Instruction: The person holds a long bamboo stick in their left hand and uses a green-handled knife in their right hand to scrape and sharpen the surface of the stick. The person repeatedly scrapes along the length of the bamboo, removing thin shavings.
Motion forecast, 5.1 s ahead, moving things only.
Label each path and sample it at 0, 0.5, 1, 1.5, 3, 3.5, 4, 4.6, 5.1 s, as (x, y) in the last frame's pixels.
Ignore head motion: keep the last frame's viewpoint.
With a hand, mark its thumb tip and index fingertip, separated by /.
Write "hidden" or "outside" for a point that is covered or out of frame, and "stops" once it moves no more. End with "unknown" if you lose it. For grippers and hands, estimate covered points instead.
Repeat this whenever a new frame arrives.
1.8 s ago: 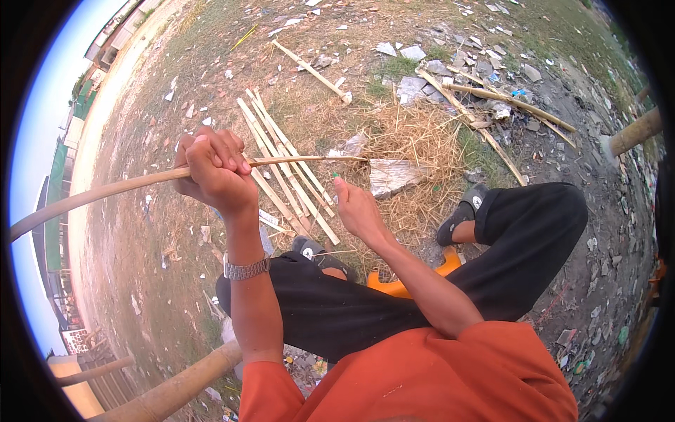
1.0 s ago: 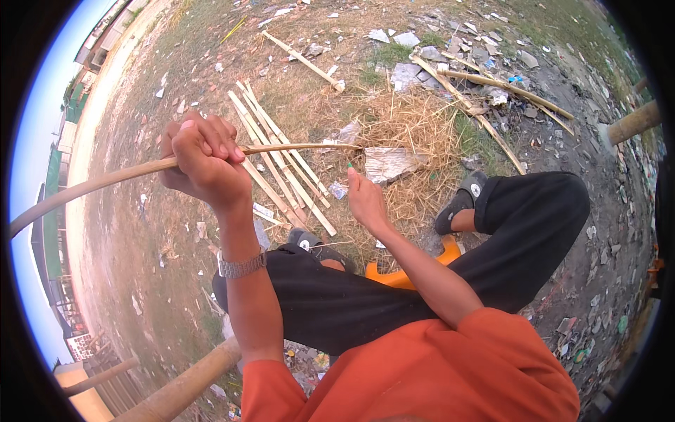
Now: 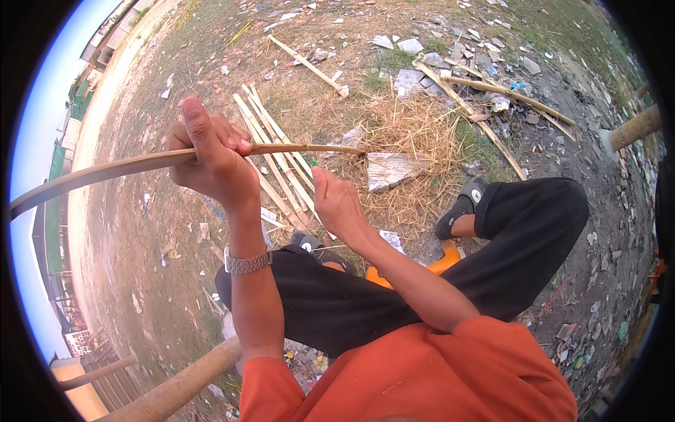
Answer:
green-handled knife: (314, 164) (335, 167) (342, 162) (338, 158) (355, 150) (395, 118) (363, 158) (371, 112) (295, 165)
left hand: (189, 100)/(211, 146) (190, 103)/(211, 141) (186, 101)/(207, 137) (187, 99)/(213, 137) (192, 92)/(214, 132) (185, 96)/(204, 138) (205, 94)/(222, 135) (215, 94)/(219, 135) (187, 109)/(202, 149)
right hand: (315, 172)/(318, 192) (335, 172)/(337, 189) (341, 165)/(343, 186) (341, 163)/(341, 179) (356, 147)/(362, 168) (387, 125)/(403, 127) (362, 161)/(369, 170) (376, 112)/(379, 140) (301, 177)/(310, 189)

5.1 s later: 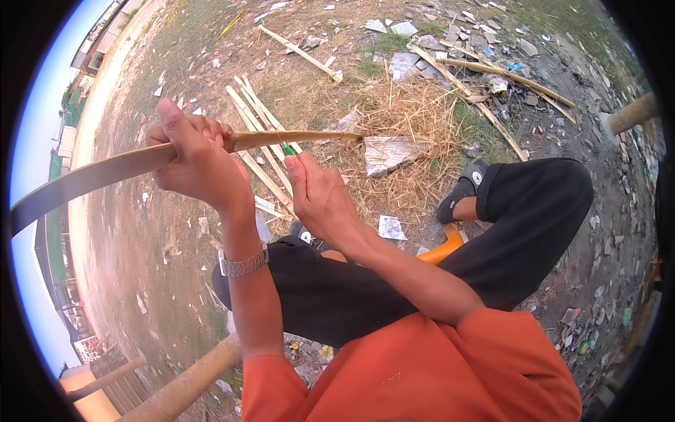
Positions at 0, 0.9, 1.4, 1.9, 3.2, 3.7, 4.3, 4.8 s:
long bamboo strip: (167, 154) (160, 149) (166, 147) (170, 145) (166, 146) (170, 149) (160, 145) (171, 139)
green-handled knife: (288, 151) (300, 147) (311, 146) (328, 144) (332, 136) (348, 146) (382, 113) (358, 139)
left hand: (170, 99)/(188, 139) (153, 101)/(176, 137) (156, 100)/(182, 136) (162, 90)/(190, 132) (173, 95)/(191, 133) (177, 96)/(197, 133) (168, 97)/(180, 130) (181, 83)/(200, 121)
right hand: (295, 163)/(305, 176) (303, 156)/(314, 168) (324, 153)/(328, 167) (330, 151)/(331, 164) (335, 145)/(341, 156) (348, 147)/(356, 158) (374, 117)/(388, 118) (358, 142)/(366, 146)

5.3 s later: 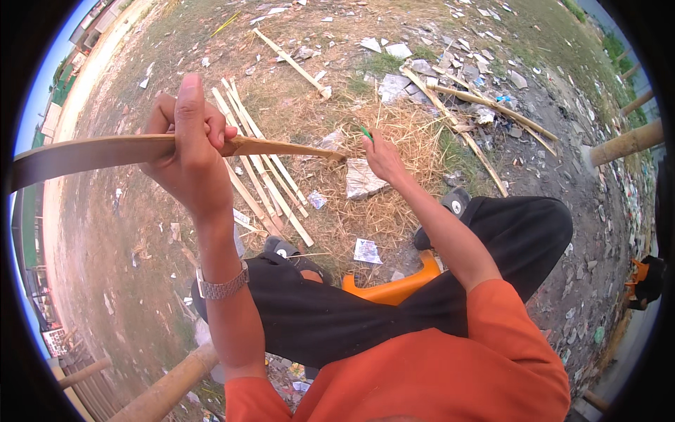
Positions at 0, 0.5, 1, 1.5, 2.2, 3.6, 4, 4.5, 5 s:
long bamboo strip: (164, 147) (165, 161) (170, 171) (165, 141) (166, 167) (155, 174) stops
green-handled knife: (366, 133) (374, 153) (382, 170) (329, 151) (303, 175) (307, 175) (320, 176) (329, 172) (340, 171)
left hand: (191, 79)/(199, 132) (195, 89)/(196, 145) (205, 104)/(203, 156) (166, 75)/(195, 122) (151, 107)/(196, 155) (180, 115)/(188, 155) stops
right hand: (367, 142)/(373, 143) (377, 162)/(381, 162) (375, 173)/(381, 176) (332, 162)/(330, 168) (306, 187)/(312, 193) (314, 192)/(319, 198) (329, 185)/(331, 194) (331, 184)/(333, 193) (341, 176)/(343, 183)

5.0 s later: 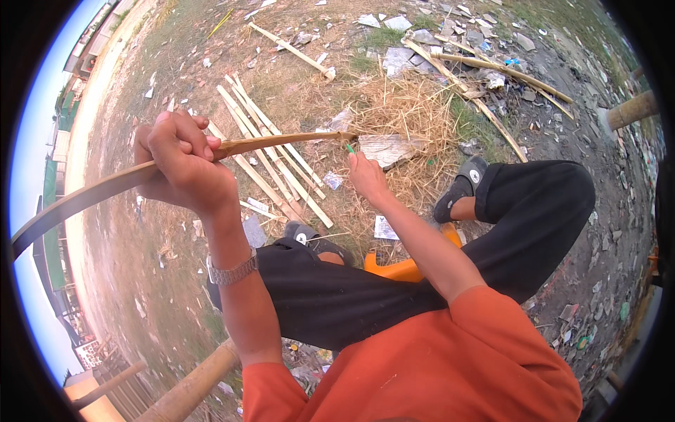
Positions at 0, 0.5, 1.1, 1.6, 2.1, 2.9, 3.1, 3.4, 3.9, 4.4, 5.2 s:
long bamboo strip: (150, 170) (143, 156) (147, 170) (142, 171) (144, 175) (149, 168) (144, 169) (151, 168) (146, 159) (142, 165) (140, 168)
green-handled knife: (349, 149) (348, 129) (280, 155) (291, 158) (311, 160) (327, 151) (345, 160) (353, 152) (276, 156) (298, 158) (297, 154)
left hand: (167, 116)/(177, 153) (161, 108)/(170, 139) (174, 117)/(181, 159) (158, 125)/(170, 159) (158, 132)/(172, 161) (165, 123)/(178, 152) (164, 120)/(179, 150) (167, 123)/(180, 152) (146, 105)/(175, 142) (131, 126)/(172, 142) (128, 129)/(172, 154)
right hand: (350, 154)/(354, 161) (353, 134)/(364, 134) (296, 169)/(305, 181) (296, 174)/(309, 180) (313, 167)/(321, 176) (332, 164)/(339, 173) (342, 162)/(349, 171) (350, 160)/(357, 167) (288, 177)/(298, 186) (292, 169)/(304, 176) (298, 169)/(312, 174)

